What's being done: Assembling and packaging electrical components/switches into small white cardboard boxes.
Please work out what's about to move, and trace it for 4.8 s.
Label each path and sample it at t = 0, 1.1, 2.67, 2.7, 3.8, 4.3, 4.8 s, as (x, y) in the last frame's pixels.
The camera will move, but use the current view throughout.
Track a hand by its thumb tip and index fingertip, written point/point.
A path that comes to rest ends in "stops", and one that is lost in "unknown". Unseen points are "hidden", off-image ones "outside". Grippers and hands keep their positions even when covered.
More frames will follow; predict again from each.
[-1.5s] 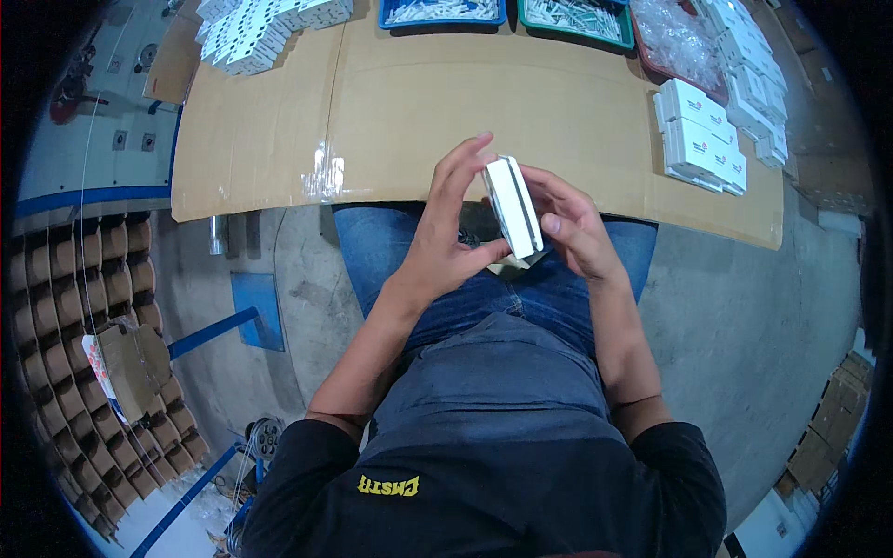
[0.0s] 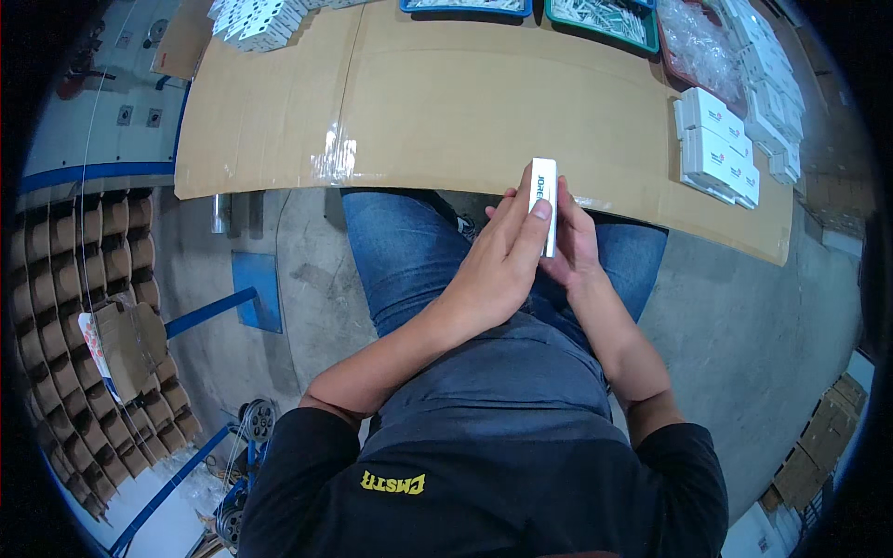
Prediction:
white plastic socket box base: (540, 206) (568, 237) (489, 185) (490, 185) (471, 192) (496, 191) (499, 192)
white square socket box cover: (553, 208) (582, 236) (499, 178) (499, 180) (480, 186) (503, 179) (506, 184)
left hand: (541, 205)/(534, 170) (551, 280)/(562, 179) (459, 153)/(508, 163) (457, 154)/(506, 164) (450, 171)/(491, 172) (456, 153)/(510, 161) (452, 150)/(511, 166)
right hand: (563, 181)/(522, 179) (596, 202)/(559, 185) (514, 217)/(516, 177) (510, 219)/(514, 178) (486, 210)/(487, 180) (507, 208)/(508, 159) (545, 183)/(503, 162)

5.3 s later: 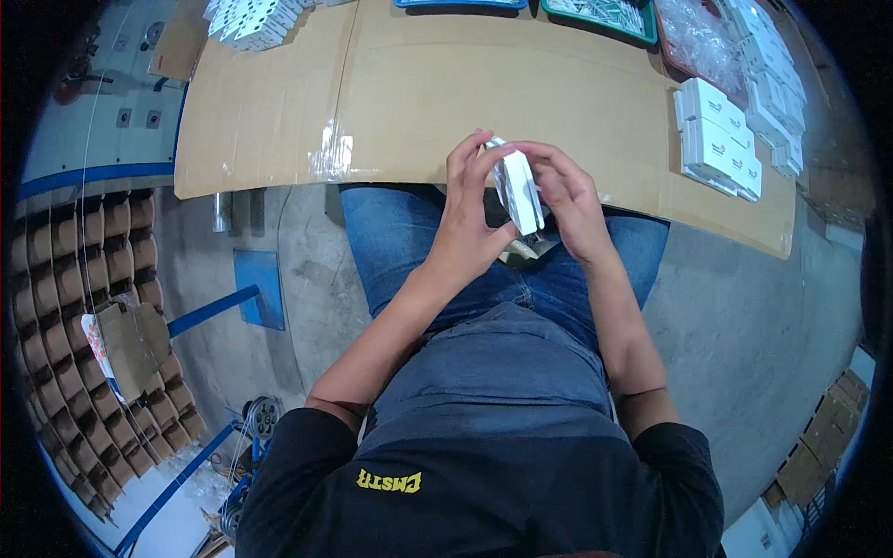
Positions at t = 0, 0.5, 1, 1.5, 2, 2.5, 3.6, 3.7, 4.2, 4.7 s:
white plastic socket box base: (513, 188) (485, 179) (478, 180) (493, 171) (520, 189) (481, 183) (499, 195) (499, 200) (513, 201) (520, 208)
white square socket box cover: (527, 186) (496, 177) (492, 176) (504, 170) (534, 186) (491, 171) (514, 195) (516, 198) (529, 202) (536, 206)
left hand: (530, 224)/(502, 139) (464, 159)/(511, 157) (465, 165)/(500, 160) (506, 185)/(466, 127) (525, 236)/(497, 147) (436, 148)/(494, 157) (511, 199)/(494, 152) (512, 202)/(496, 156) (525, 218)/(507, 158) (530, 250)/(516, 171)
right hand: (534, 176)/(515, 144) (489, 218)/(495, 152) (493, 207)/(496, 153) (520, 207)/(520, 140) (542, 208)/(521, 158) (505, 211)/(498, 169) (520, 222)/(508, 151) (522, 228)/(505, 155) (534, 220)/(518, 162) (546, 231)/(532, 176)

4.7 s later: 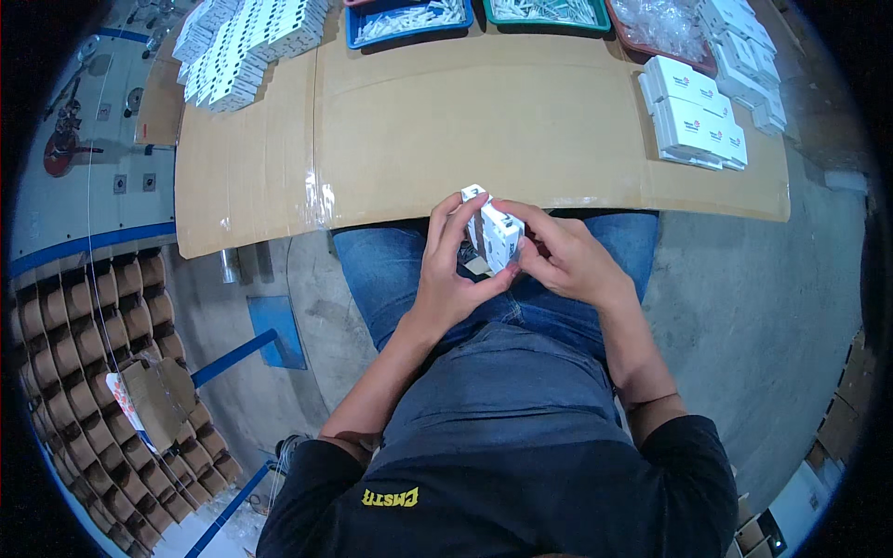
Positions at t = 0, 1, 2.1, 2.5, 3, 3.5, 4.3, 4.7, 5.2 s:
white plastic socket box base: (493, 232) (465, 226) (452, 225) (454, 228) (459, 224) (463, 222) (495, 223) (497, 223) (490, 231)
white square socket box cover: (508, 226) (478, 215) (464, 216) (460, 216) (468, 212) (470, 211) (506, 219) stops
left hand: (511, 269)/(483, 196) (413, 192)/(482, 187) (414, 199)/(468, 188) (418, 207)/(478, 202) (419, 197)/(478, 198) (420, 194)/(479, 194) (512, 273)/(500, 207) (516, 276)/(486, 203) (508, 266)/(451, 182)
right hand: (521, 250)/(497, 199) (484, 276)/(472, 206) (467, 251)/(467, 200) (478, 230)/(464, 208) (500, 224)/(469, 194) (507, 211)/(472, 190) (519, 223)/(502, 193) (525, 229)/(507, 195) (518, 238)/(488, 187)

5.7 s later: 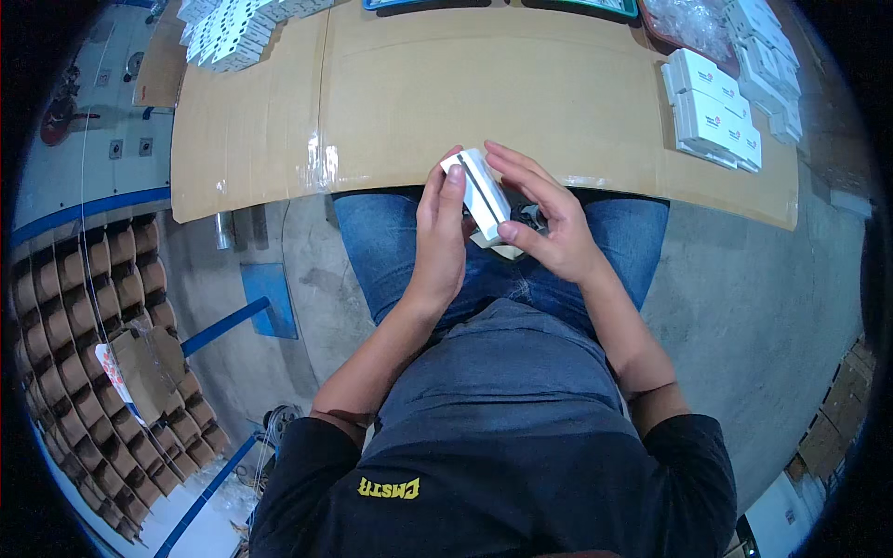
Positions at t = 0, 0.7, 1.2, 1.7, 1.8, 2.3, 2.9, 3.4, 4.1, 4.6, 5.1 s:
white plastic socket box base: (476, 197) (482, 189) (479, 192) (478, 188) (482, 185) (495, 189) (493, 190) (504, 190) (471, 209) (469, 249) (493, 257)
white square socket box cover: (490, 190) (494, 184) (488, 180) (489, 178) (495, 176) (506, 186) (508, 178) (517, 184) (495, 203) (493, 236) (513, 236)
left hand: (452, 166)/(471, 152) (461, 164)/(506, 174) (461, 164)/(505, 173) (460, 162)/(502, 168) (463, 159)/(504, 164) (511, 204)/(480, 153) (524, 231)/(474, 153) (514, 233)/(472, 146) (500, 250)/(464, 151) (494, 298)/(459, 189) (505, 307)/(473, 198)
right hand: (500, 226)/(490, 159) (501, 208)/(495, 161) (505, 203)/(494, 162) (512, 198)/(492, 158) (522, 187)/(494, 155) (509, 186)/(498, 142) (520, 200)/(501, 147) (521, 193)/(502, 146) (491, 211)/(463, 183) (501, 233)/(466, 234) (516, 238)/(475, 186)

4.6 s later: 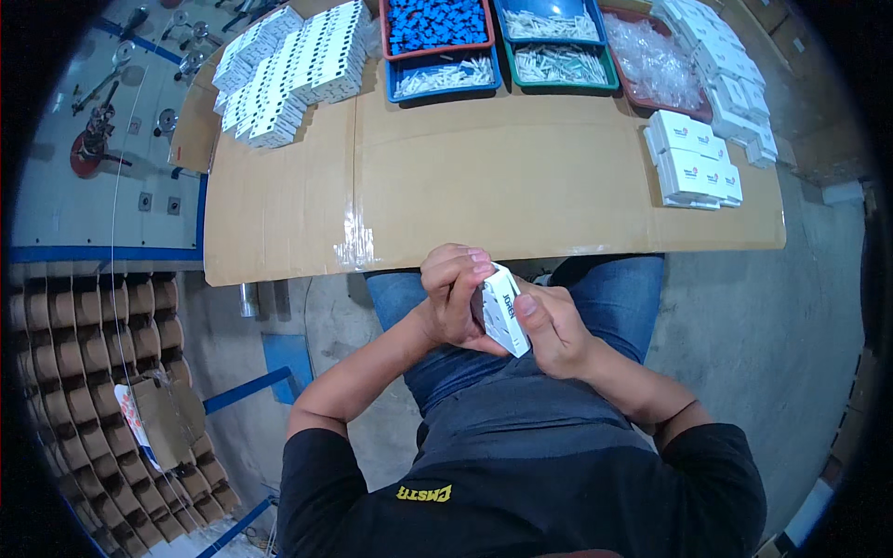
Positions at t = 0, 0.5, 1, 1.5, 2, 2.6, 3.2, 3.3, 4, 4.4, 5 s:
white plastic socket box base: (500, 311) (517, 315) (488, 230) (518, 240) (530, 246) (488, 209) (487, 185) stops
white square socket box cover: (516, 300) (530, 300) (500, 226) (530, 238) (570, 211) (570, 208) (567, 177) (579, 174) stops
left hand: (517, 353)/(486, 268) (527, 359)/(498, 274) (458, 203)/(489, 187) (499, 218)/(534, 217) (490, 223)/(532, 212) (493, 232)/(459, 180) (496, 216)/(458, 167) (496, 210)/(459, 163) (498, 199)/(456, 158) (498, 208)/(458, 162) (491, 210)/(454, 166)
right hand: (521, 299)/(492, 303) (532, 302)/(498, 265) (506, 293)/(512, 208) (523, 283)/(519, 203) (601, 223)/(548, 179) (572, 208)/(561, 182) (562, 208)/(566, 185) (575, 200)/(576, 178) (574, 191)/(578, 173) (574, 199)/(574, 191) (622, 152)/(629, 142)

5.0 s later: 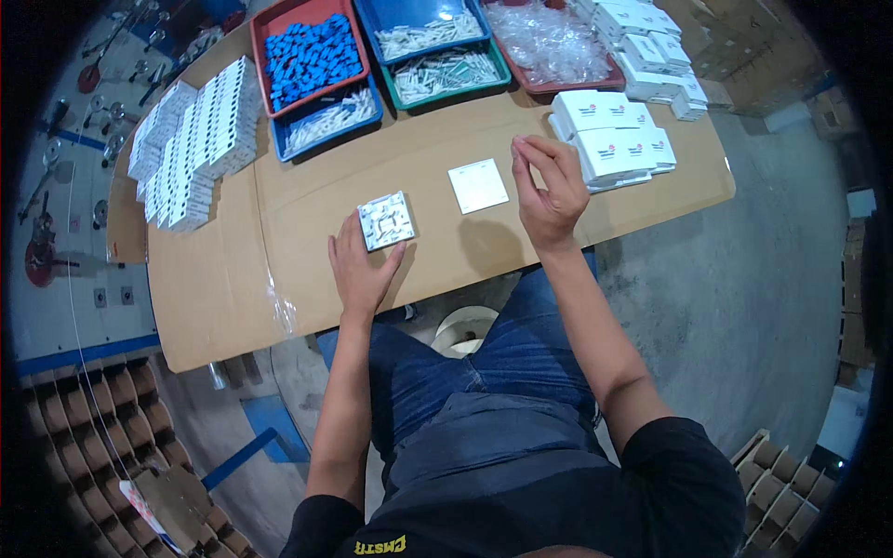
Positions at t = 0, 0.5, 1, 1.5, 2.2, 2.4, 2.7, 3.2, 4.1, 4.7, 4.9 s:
small clear plastic bag: hidden hidden hidden hidden hidden hidden hidden outside (411, 253) (411, 215) (413, 214)
left hand: (403, 246)/(357, 211) (400, 248)/(355, 212) (402, 260)/(354, 220) (404, 266)/(354, 229) (402, 271)/(352, 234) (404, 270)/(355, 231) (404, 271)/(352, 232) (401, 262)/(355, 223) (342, 264)/(407, 237) (395, 226)/(402, 224) (393, 219)/(405, 214)
right hand: (517, 155)/(520, 144) (573, 51)/(580, 42) outside (553, 3)/(553, 3) (536, 6)/(539, 7) (543, 6)/(544, 7) (539, 3)/(542, 3) outside (428, 236)/(426, 226) (450, 182)/(450, 187) (429, 195)/(425, 198)

